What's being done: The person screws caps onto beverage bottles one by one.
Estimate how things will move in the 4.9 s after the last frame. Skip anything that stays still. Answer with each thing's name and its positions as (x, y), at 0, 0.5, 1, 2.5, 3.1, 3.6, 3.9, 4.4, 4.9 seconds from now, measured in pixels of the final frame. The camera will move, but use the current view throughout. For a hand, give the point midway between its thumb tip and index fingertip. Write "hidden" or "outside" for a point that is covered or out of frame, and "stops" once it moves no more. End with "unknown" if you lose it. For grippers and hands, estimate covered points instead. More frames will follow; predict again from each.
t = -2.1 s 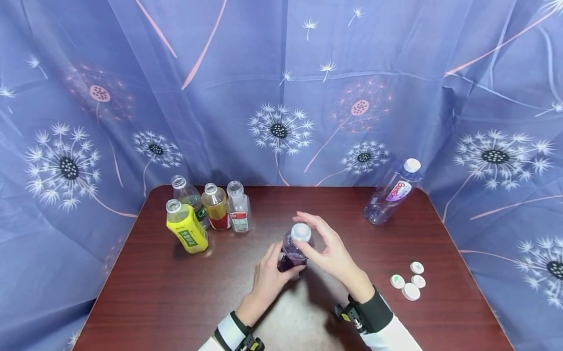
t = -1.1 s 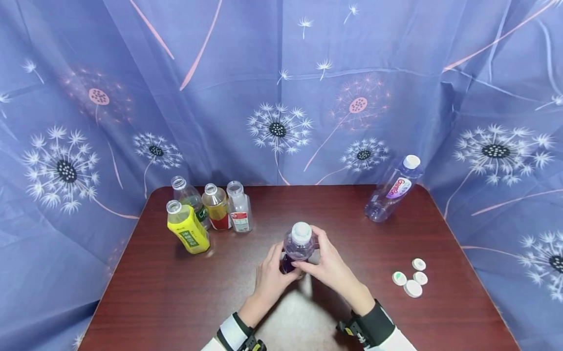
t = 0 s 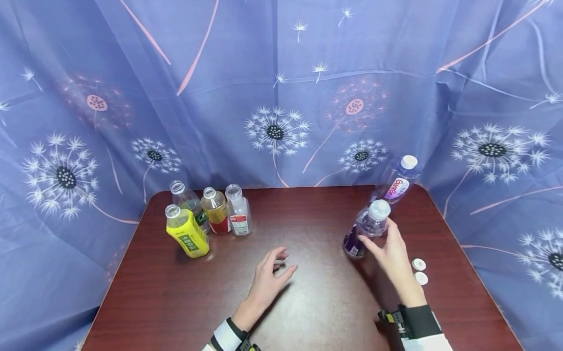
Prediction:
purple-label plastic bottle: (366, 231) (378, 217) (382, 212) (388, 204) stops
left hand: (295, 257) (293, 257) (291, 254) (285, 253) (287, 255) (253, 247) (192, 233) (179, 232) (189, 236)
right hand: (375, 229) (386, 216) (392, 210) (388, 226) (328, 247) (319, 253) (323, 253) stops

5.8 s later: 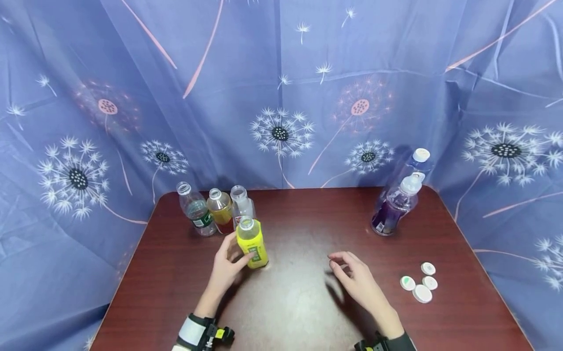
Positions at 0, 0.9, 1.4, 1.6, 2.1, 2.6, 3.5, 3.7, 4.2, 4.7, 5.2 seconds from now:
yellow-label plastic bottle: (252, 243) (288, 241) (298, 243) stops
white bottle cap: (429, 283) (429, 283) (429, 283) (429, 283) (429, 283) hidden hidden (416, 253) (346, 223) (303, 219) (300, 219)
left hand: (250, 243) (288, 241) (297, 242) stops
right hand: (333, 261) (335, 260) (336, 259) (335, 259) (357, 255) (428, 256) (437, 272) (421, 253) (346, 222) (304, 219) (300, 221)

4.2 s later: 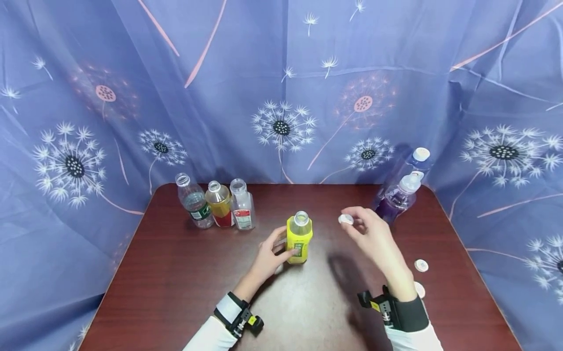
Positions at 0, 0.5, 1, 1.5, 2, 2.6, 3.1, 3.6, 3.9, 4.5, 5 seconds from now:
white bottle cap: (346, 219) (304, 215) stops
right hand: (346, 219) (304, 215) stops

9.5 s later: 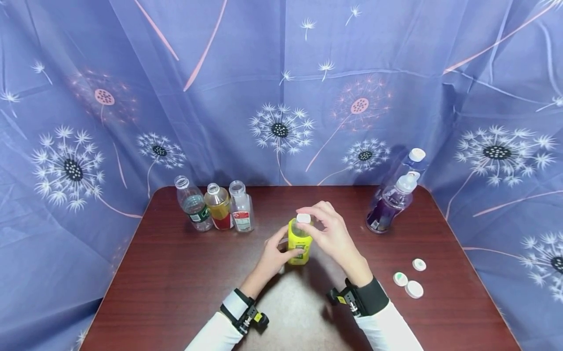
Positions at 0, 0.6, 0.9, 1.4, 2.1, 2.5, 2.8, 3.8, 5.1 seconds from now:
yellow-label plastic bottle: (299, 241) (300, 242) (299, 242) (300, 242) (300, 242) (301, 243) (302, 243) (330, 219) (359, 198)
white bottle cap: (304, 217) (304, 219) (304, 219) (304, 219) (304, 218) (304, 220) (305, 220) (339, 195) (369, 178)
left hand: (303, 237) (304, 237) (305, 238) (304, 237) (304, 238) (303, 238) (304, 242) (300, 242) (288, 240)
right hand: (301, 219) (301, 220) (302, 221) (302, 218) (303, 220) (303, 225) (306, 232) (339, 208) (344, 205)

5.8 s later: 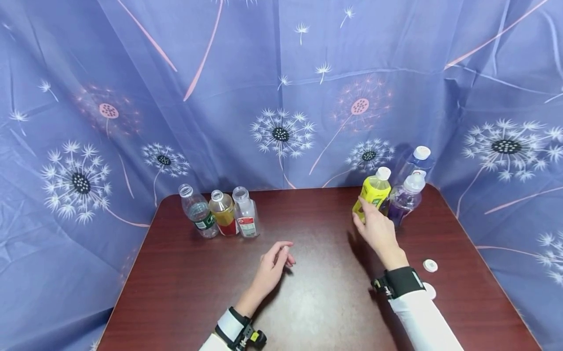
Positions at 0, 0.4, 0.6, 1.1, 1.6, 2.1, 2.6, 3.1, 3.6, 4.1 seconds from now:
small clear bottle with red and white label: (245, 214) (245, 214) (245, 214) (245, 214) (245, 214) (247, 212) (259, 218) (279, 226) (280, 228) (294, 239)
left hand: (293, 247) (294, 247) (293, 248) (277, 239) (242, 212) (244, 203) (257, 209) (278, 217) (280, 224) (295, 236)
right hand: (360, 206) (361, 206) (362, 207) (353, 211) (339, 223) (340, 229) (338, 233) (340, 235) stops

